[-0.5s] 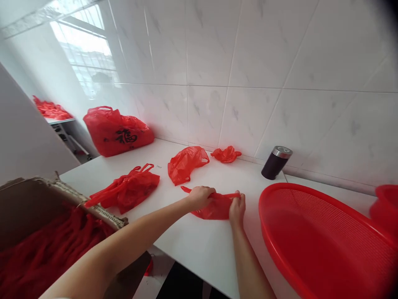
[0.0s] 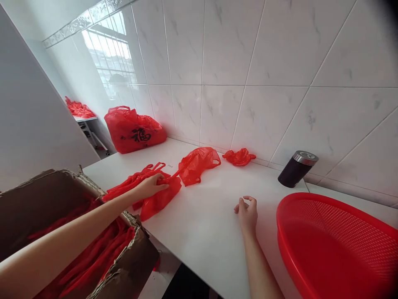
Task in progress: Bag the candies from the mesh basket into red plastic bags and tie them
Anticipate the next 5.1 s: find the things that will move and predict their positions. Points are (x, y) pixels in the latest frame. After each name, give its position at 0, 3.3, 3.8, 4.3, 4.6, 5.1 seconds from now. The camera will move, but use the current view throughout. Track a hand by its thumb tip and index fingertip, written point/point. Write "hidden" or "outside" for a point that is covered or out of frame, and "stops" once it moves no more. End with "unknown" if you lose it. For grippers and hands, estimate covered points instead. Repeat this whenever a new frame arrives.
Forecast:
red plastic bag: (239, 157) outside (228, 248) (243, 289) (227, 262) (242, 280)
left hand: (168, 184)/(164, 182) (251, 257)/(252, 238) (218, 228)/(218, 233) unknown

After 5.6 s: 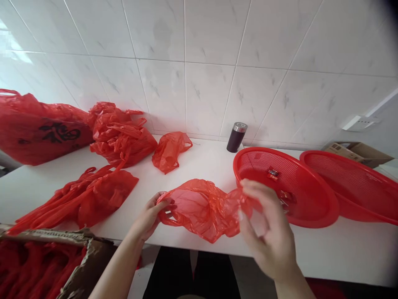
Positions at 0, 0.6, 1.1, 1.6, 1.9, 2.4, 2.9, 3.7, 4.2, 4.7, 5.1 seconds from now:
red plastic bag: (200, 209) (198, 208) (193, 202) (195, 207) (198, 214) (204, 215) (210, 217) (210, 207) (206, 209) stops
small dark red and orange candies: (274, 174) (274, 174) (274, 174) (274, 174) (274, 174) (271, 174) (256, 165) (203, 203) stops
red and white wrapped candies: (285, 200) (285, 200) (285, 200) (285, 200) (285, 200) (285, 200) (285, 200) (285, 200) (281, 190) (270, 190) (271, 187)
left hand: (171, 199)/(171, 199) (170, 211)/(170, 207) (165, 207)/(171, 184) (171, 211)/(169, 183) (177, 207)/(175, 182) unknown
right hand: (236, 214)/(236, 191) (223, 218)/(212, 208) (211, 209)/(217, 215) (210, 229)/(202, 198) (228, 221)/(211, 198) (270, 180)/(265, 169) (255, 169)/(252, 164) unknown

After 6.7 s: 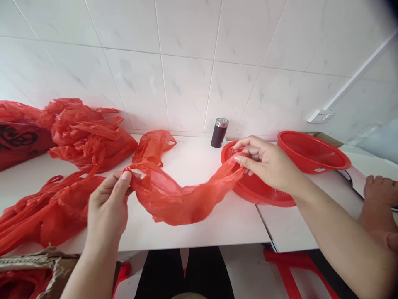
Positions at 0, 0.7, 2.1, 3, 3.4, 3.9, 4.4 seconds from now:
red plastic bag: (183, 199) (195, 208) (181, 201) (177, 191) (176, 191) (173, 192) (182, 190)
left hand: (126, 173)/(130, 177) (206, 185)/(203, 181) (153, 192)/(159, 193) (156, 181)/(157, 189) (159, 184)/(160, 187) (147, 186)/(150, 195) (177, 182)/(178, 175)
right hand: (241, 152)/(240, 147) (193, 158)/(188, 151) (204, 166)/(203, 175) (194, 168)/(192, 172) (192, 171)/(192, 175) (202, 168)/(200, 171) (202, 168)/(202, 169)

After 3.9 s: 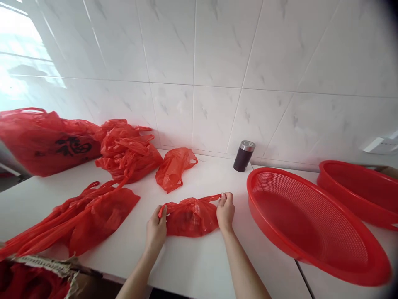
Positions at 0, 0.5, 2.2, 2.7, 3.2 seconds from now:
red plastic bag: (191, 218) (201, 217) hidden hidden hidden
left hand: (167, 206)/(168, 216) (197, 207)/(198, 199) unknown

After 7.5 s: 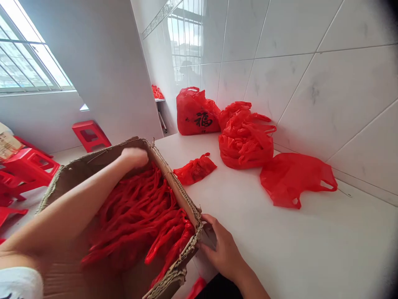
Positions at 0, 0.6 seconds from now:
small tied red bag: (195, 169) (165, 155)
left hand: (157, 166)/(157, 163) (164, 153)/(165, 155)

